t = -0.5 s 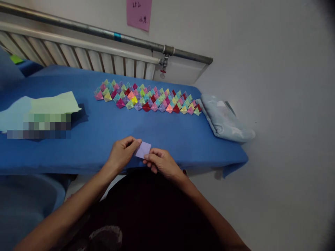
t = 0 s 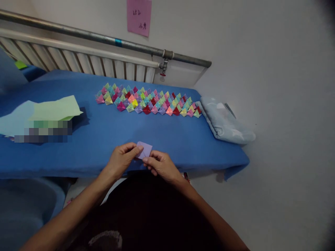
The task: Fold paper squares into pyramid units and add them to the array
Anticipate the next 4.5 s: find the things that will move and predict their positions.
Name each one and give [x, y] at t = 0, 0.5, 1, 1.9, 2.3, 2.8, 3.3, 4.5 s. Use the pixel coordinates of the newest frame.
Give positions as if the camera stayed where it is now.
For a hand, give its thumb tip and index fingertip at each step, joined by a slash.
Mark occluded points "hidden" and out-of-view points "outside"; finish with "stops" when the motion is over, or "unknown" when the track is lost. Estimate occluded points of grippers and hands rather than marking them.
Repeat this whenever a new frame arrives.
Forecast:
lavender folded origami paper: [144, 151] [142, 152] [144, 151] [141, 154] [139, 156] [141, 153] [141, 158] [141, 158]
left hand: [146, 146]/[142, 154] [140, 142]/[137, 150] [145, 143]/[140, 152] [146, 144]/[140, 153] [146, 147]/[139, 152] [132, 148]/[135, 146] [136, 161]/[140, 159] [136, 160]/[139, 158]
right hand: [143, 157]/[146, 162] [142, 158]/[146, 164] [146, 156]/[149, 161] [140, 158]/[146, 163] [150, 157]/[145, 153] [148, 156]/[144, 156] [146, 165]/[142, 161] [146, 161]/[144, 158]

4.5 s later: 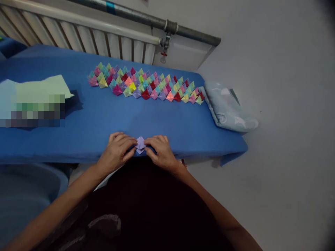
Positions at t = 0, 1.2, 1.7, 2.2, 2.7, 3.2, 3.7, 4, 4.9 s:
left hand: [135, 147]/[138, 144] [136, 146]/[141, 143] [137, 145]/[142, 143] [137, 143]/[140, 139] [136, 140]/[133, 142] [136, 139]/[132, 142] [137, 139]/[130, 142] [135, 140]/[126, 142] [134, 147]/[143, 146]
right hand: [145, 147]/[143, 145] [146, 146]/[145, 146] [147, 145]/[146, 146] [148, 142]/[147, 146] [146, 141]/[147, 145] [147, 140]/[147, 144] [147, 140]/[147, 144] [147, 141]/[150, 144] [148, 142]/[151, 145]

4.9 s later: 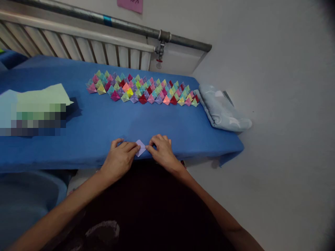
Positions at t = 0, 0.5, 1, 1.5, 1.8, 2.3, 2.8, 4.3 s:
lavender folded origami paper: [140, 148] [139, 150] [140, 134] [147, 135] [149, 135] [149, 134] [146, 140] [142, 149]
left hand: [133, 150]/[141, 149] [139, 144]/[143, 143] [138, 134]/[133, 132] [145, 139]/[140, 139] [146, 140]/[139, 143] [147, 141]/[139, 145] [144, 137]/[141, 142] [135, 153]/[140, 152]
right hand: [147, 145]/[149, 148] [152, 143]/[154, 144] [155, 137]/[155, 136] [146, 140]/[145, 139] [149, 140]/[149, 142] [149, 139]/[149, 139] [146, 143]/[144, 143] [144, 156]/[141, 145]

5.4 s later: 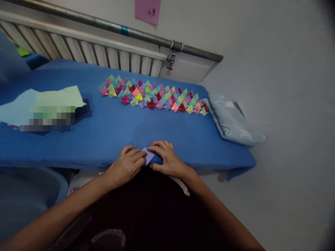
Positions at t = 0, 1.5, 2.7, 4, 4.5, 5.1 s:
left hand: [141, 161]/[145, 162] [144, 158]/[147, 156] [142, 150]/[136, 155] [140, 159]/[148, 155] [133, 164]/[143, 157] [132, 163]/[140, 155]
right hand: [151, 163]/[145, 148] [151, 157]/[150, 156] [151, 152]/[154, 156] [155, 155]/[148, 149] [148, 164]/[144, 152] [153, 164]/[143, 152]

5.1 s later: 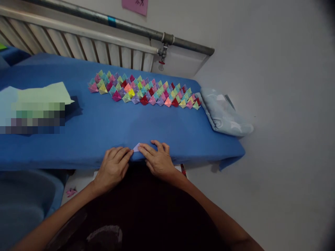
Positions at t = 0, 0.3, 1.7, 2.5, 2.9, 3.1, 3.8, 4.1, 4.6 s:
lavender folded origami paper: [137, 148] [139, 148] [143, 147] [147, 142] [147, 143] stops
left hand: [126, 159]/[135, 151] [126, 159]/[133, 152] [139, 148]/[143, 144] [147, 147]/[146, 139] [148, 149]/[147, 141] [147, 150]/[146, 142] [146, 150]/[149, 146] [145, 149]/[148, 148] [144, 149]/[148, 140]
right hand: [148, 159]/[137, 148] [153, 160]/[141, 149] [153, 155]/[148, 147] [149, 145]/[147, 139] [149, 145]/[147, 140] [148, 146]/[146, 141] [147, 147]/[145, 140] stops

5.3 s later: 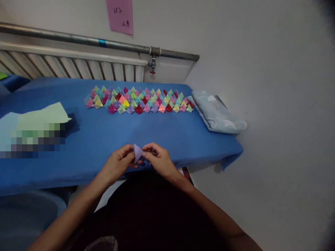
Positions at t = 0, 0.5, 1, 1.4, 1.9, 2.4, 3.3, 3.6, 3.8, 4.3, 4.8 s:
lavender folded origami paper: [138, 153] [138, 149] [141, 150] [141, 150] [141, 151] [146, 152] [143, 154] [143, 156] [143, 157] [143, 157] [145, 167]
left hand: [141, 153]/[140, 154] [140, 151]/[139, 151] [140, 150]/[140, 147] [141, 150]/[139, 147] [142, 155]/[137, 145] [144, 158]/[138, 154] [144, 156]/[141, 159] [145, 158]/[138, 161] [145, 158]/[137, 161] [146, 159]/[141, 160] [144, 165]/[138, 176]
right hand: [142, 153]/[142, 151] [139, 151]/[139, 148] [144, 149]/[141, 147] [148, 153]/[141, 152] [151, 152]/[145, 149] [147, 148]/[149, 152] [143, 154]/[143, 157] [144, 154]/[145, 159] [144, 155]/[145, 161] [145, 153]/[148, 162] [142, 159]/[143, 164]

